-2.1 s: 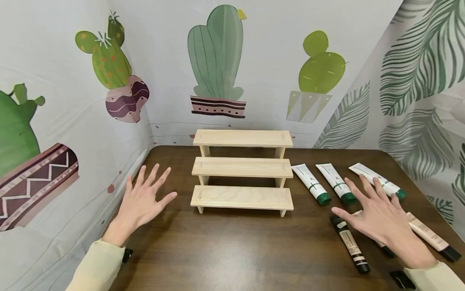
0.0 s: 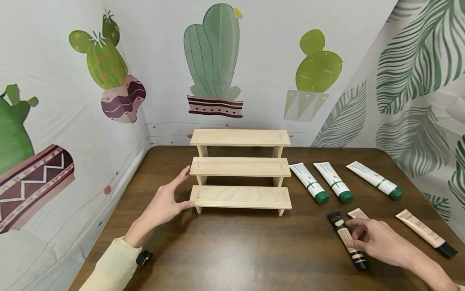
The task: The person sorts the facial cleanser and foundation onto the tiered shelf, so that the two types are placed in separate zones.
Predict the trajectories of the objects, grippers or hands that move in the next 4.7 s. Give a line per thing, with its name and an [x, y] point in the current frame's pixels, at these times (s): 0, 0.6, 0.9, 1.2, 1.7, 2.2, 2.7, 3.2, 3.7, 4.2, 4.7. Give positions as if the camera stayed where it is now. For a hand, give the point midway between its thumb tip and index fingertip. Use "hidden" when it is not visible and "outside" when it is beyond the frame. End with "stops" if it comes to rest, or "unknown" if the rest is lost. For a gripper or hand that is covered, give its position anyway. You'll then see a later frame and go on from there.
black and beige foundation tube: [347, 240] [346, 236] [345, 235] [343, 233] [341, 232] [337, 228] [330, 211] [319, 196] [306, 181] [291, 166] [274, 153]
right hand: [349, 236] [347, 231] [347, 232] [345, 231] [343, 234] [340, 230] [332, 213] [322, 198] [310, 185] [292, 172] [275, 158]

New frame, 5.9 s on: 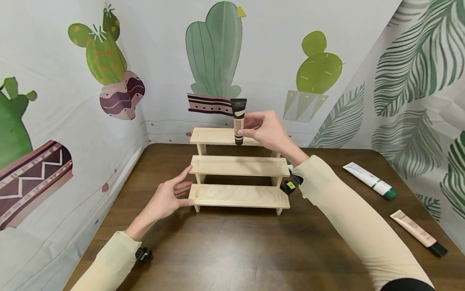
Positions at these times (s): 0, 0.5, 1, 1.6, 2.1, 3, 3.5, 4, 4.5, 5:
black and beige foundation tube: [238, 123] [226, 116] [217, 115] [211, 116] stops
right hand: [240, 128] [227, 122] [218, 120] [212, 120] [211, 120] [211, 120] [219, 122] [239, 135] [267, 155] [291, 174]

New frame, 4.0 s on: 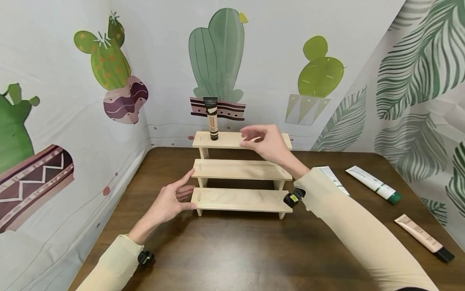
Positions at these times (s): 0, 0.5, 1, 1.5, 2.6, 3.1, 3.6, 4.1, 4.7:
right hand: [241, 138] [269, 158] [293, 177] [309, 195] [342, 204] [357, 208] [379, 226] stops

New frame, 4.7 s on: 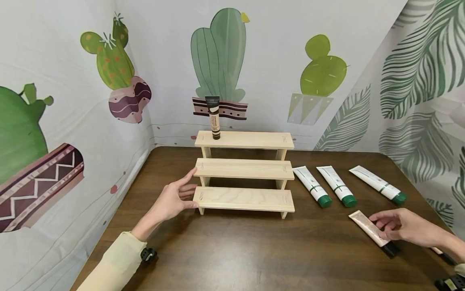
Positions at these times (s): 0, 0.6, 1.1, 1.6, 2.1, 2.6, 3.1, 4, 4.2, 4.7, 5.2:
pink foundation tube with black cap: [373, 233] [373, 232] [372, 232] [368, 230] [365, 224] [360, 220] [350, 216] [334, 198] [330, 193] [320, 181] [306, 170]
right hand: [379, 227] [380, 228] [377, 229] [374, 227] [372, 221] [365, 218] [355, 215] [340, 199] [336, 194] [324, 183] [310, 171]

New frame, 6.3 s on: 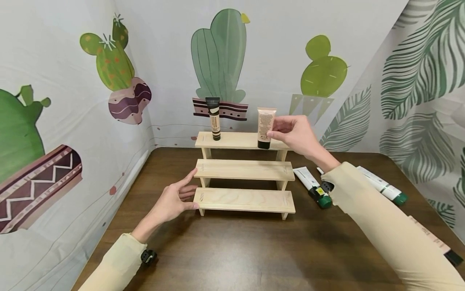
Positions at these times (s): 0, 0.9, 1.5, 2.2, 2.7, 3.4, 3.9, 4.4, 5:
pink foundation tube with black cap: [265, 128] [245, 121] stops
right hand: [268, 131] [248, 123] [246, 122] [247, 126] [248, 130] [266, 137] [290, 150] [314, 175] [332, 196]

